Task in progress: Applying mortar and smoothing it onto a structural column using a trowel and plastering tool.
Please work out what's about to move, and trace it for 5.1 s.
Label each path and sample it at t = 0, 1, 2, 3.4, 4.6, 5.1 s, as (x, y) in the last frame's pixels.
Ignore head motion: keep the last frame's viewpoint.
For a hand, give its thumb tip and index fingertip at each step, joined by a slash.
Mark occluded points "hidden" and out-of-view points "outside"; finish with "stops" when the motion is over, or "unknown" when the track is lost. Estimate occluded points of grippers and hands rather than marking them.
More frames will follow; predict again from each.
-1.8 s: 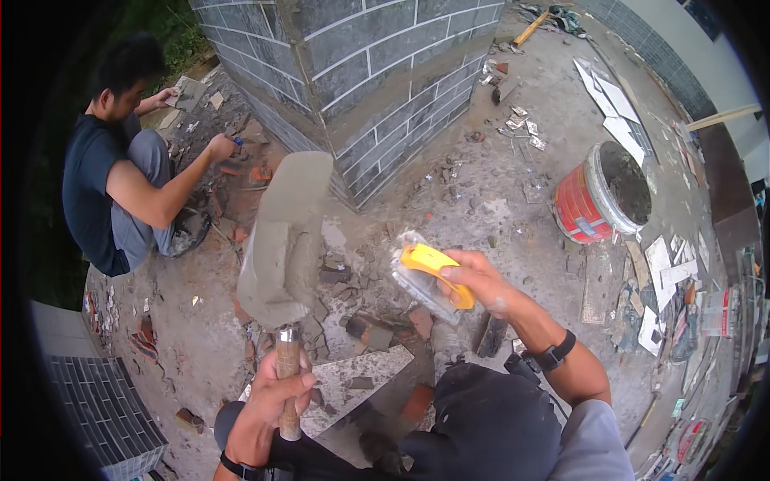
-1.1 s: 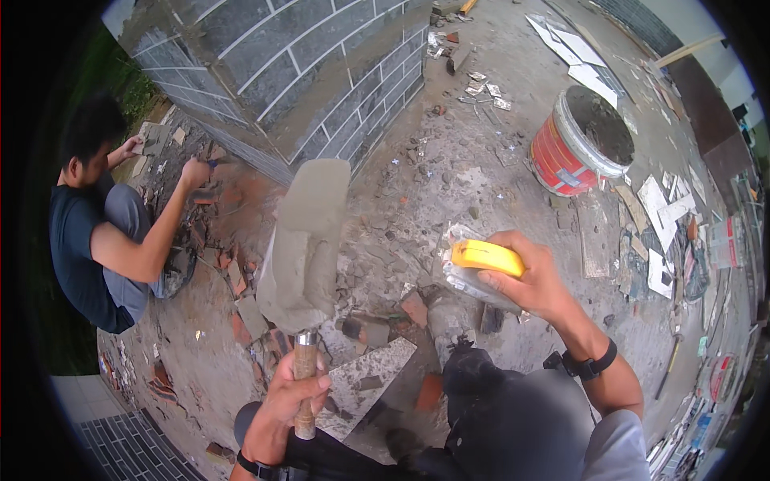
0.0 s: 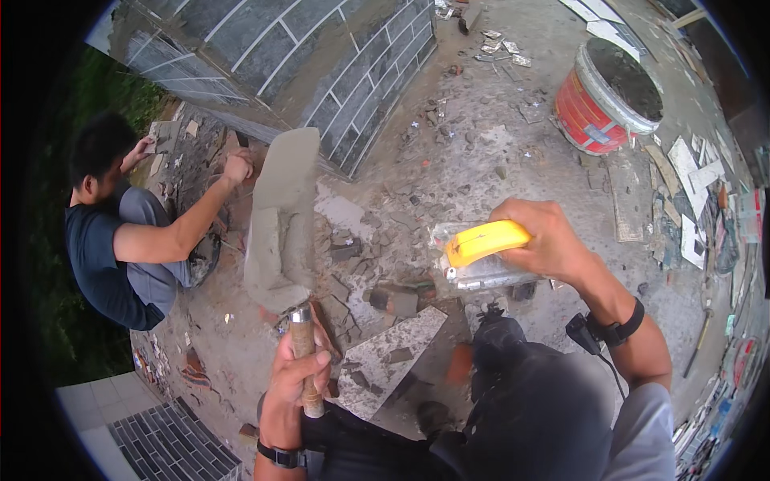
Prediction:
wooden-handled steel trowel: (282, 234) (325, 223) (218, 295) (231, 265) (226, 269) (223, 287)
yellow-handled grout float: (486, 250) (354, 277) (371, 191) (397, 152) (433, 76) (440, 65)
left hand: (326, 356)/(319, 342) (369, 348)/(365, 328) (279, 367)/(275, 367) (285, 338)/(280, 334) (286, 328)/(280, 322) (292, 343)/(281, 332)
right hand: (503, 247)/(493, 223) (376, 261)/(355, 244) (369, 179)/(368, 181) (399, 144)/(401, 144) (433, 74)/(434, 73) (442, 62)/(443, 62)

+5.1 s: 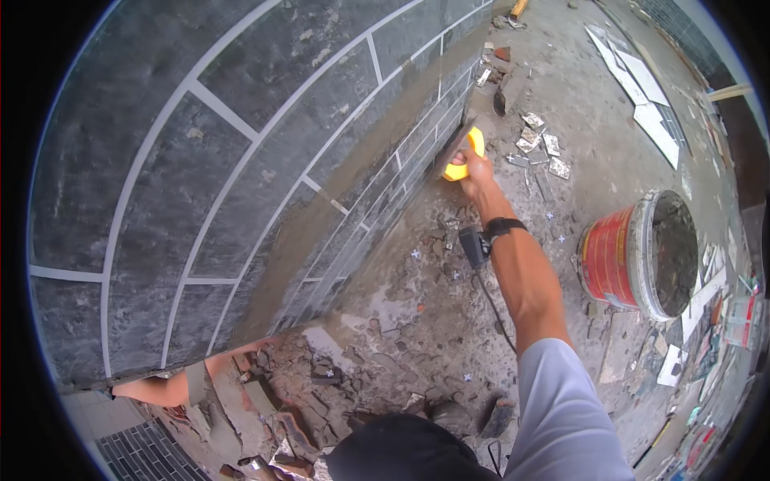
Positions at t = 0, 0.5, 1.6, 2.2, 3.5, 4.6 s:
wooden-handled steel trowel: (213, 421) (217, 407) (223, 461) (252, 456) hidden hidden
yellow-handled grout float: (461, 152) (448, 185) (358, 310) (244, 451) hidden hidden
left hand: (284, 480)/(270, 460) (286, 480)/(281, 468) outside outside unknown
right hand: (465, 150)/(464, 148) (449, 182)/(448, 180) (357, 309)/(358, 305) (244, 455)/(247, 445) unknown

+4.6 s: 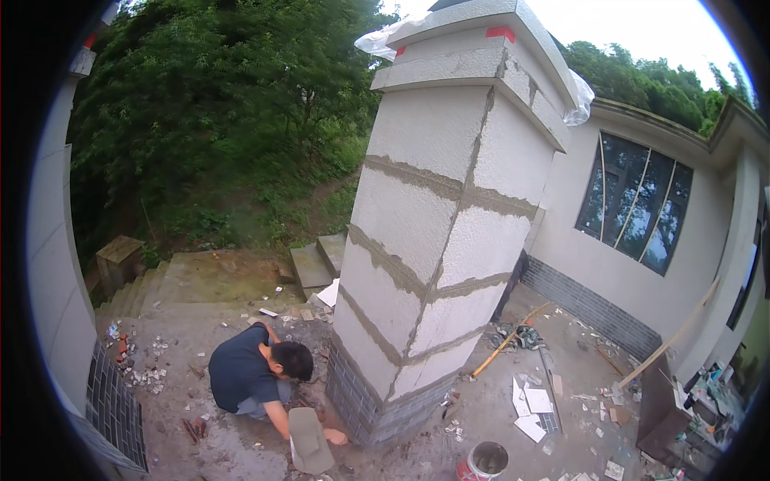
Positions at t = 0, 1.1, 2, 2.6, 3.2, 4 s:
wooden-handled steel trowel: (310, 445) (345, 453) (339, 465) outside outside outside
right hand: outside outside outside (504, 470)/(501, 470) (523, 467)/(522, 468) (527, 458)/(531, 459)

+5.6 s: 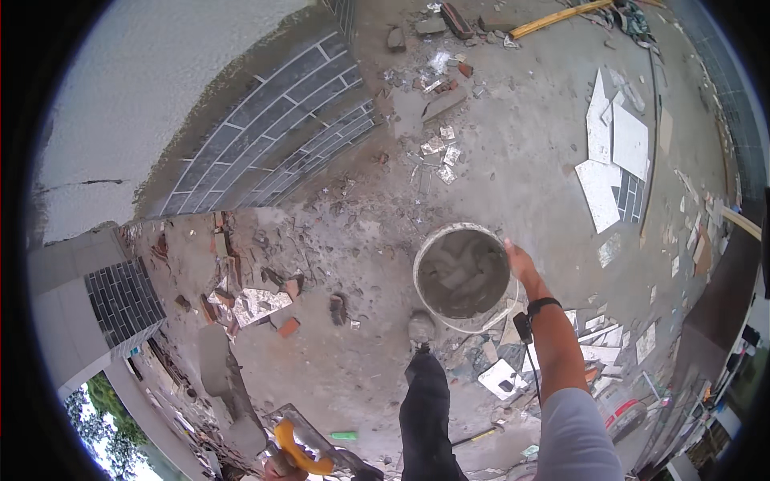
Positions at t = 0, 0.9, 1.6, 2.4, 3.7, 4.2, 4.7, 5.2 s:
wooden-handled steel trowel: (229, 385) (192, 431) (163, 435) (93, 356) (68, 177) hidden (94, 83) (107, 79)
yellow-handled grout float: (303, 447) (238, 465) (202, 469) (115, 393) (68, 209) (64, 140) (81, 112) (95, 102)
red mortar bucket: (464, 275) (466, 307) (403, 434) (257, 339) (145, 257) (129, 174) (139, 108) (151, 71)
left hand: (300, 474)/(291, 454) outside/(240, 470) (209, 476)/(202, 467) (118, 402)/(115, 389) (67, 219)/(68, 209) (59, 150)/(64, 139) (76, 118)/(82, 110) (89, 107)/(95, 101)
right hand: (502, 241)/(501, 247) (513, 306)/(506, 320) (381, 432)/(391, 429) (265, 353)/(268, 358) (148, 270)/(147, 273) (123, 188)/(127, 194) (132, 110)/(139, 114) (140, 80)/(145, 81)

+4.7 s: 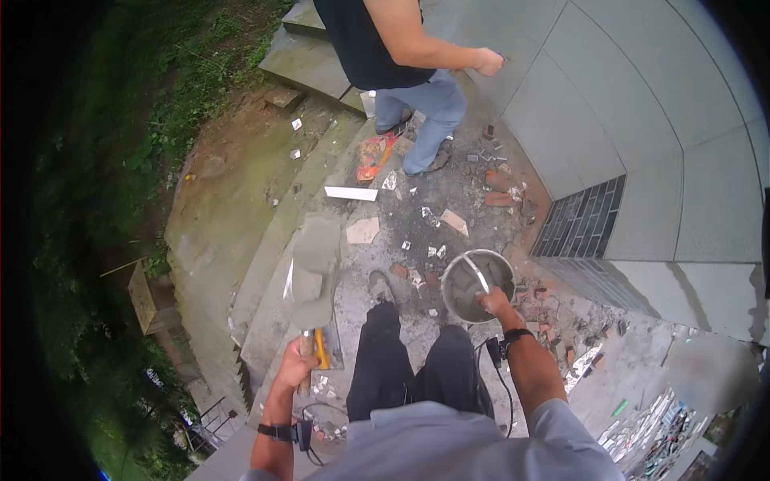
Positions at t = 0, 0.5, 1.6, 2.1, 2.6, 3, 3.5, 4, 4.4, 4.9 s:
wooden-handled steel trowel: (310, 281) (287, 265) (373, 229) (550, 237) (690, 279) (702, 293) (710, 291) (722, 263) (710, 219) (706, 231)
yellow-handled grout float: (322, 346) (299, 313) (393, 283) (595, 337) (710, 390) (736, 389) hidden hidden hidden (758, 258)
red mortar bucket: (478, 286) (392, 234) (382, 216) stops
left hand: (316, 362)/(322, 343) (288, 328)/(295, 311) (362, 290)/(368, 276) (493, 319)/(494, 305) (631, 351)/(626, 332) (635, 357)/(633, 336) (642, 336)/(648, 310) (665, 298)/(663, 275) (667, 275)/(660, 263) (668, 268)/(664, 250)
right hand: (474, 293)/(480, 294) (386, 253)/(391, 253) (391, 283)/(393, 276) (601, 340)/(593, 328) (693, 408)/(695, 397) (710, 408)/(727, 399) unknown

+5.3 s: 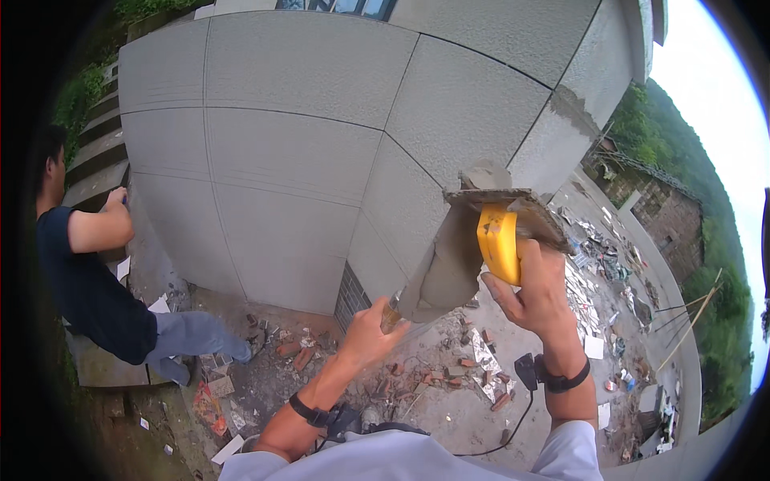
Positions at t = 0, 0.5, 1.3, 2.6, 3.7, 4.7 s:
wooden-handled steel trowel: (443, 267) (397, 263) (329, 315) (332, 318) stops
yellow-handled grout float: (503, 232) (639, 122) (618, 27) (607, 79) (555, 160) (518, 219)
left hand: (408, 324)/(393, 306) (391, 348)/(382, 342) (347, 373)/(340, 372) (345, 382)/(338, 384) stops
right hand: (485, 277)/(508, 250) (633, 131)/(628, 129) (634, 8)/(620, 12) (617, 58)/(606, 66) (567, 151)/(558, 152) (519, 220)/(515, 218)

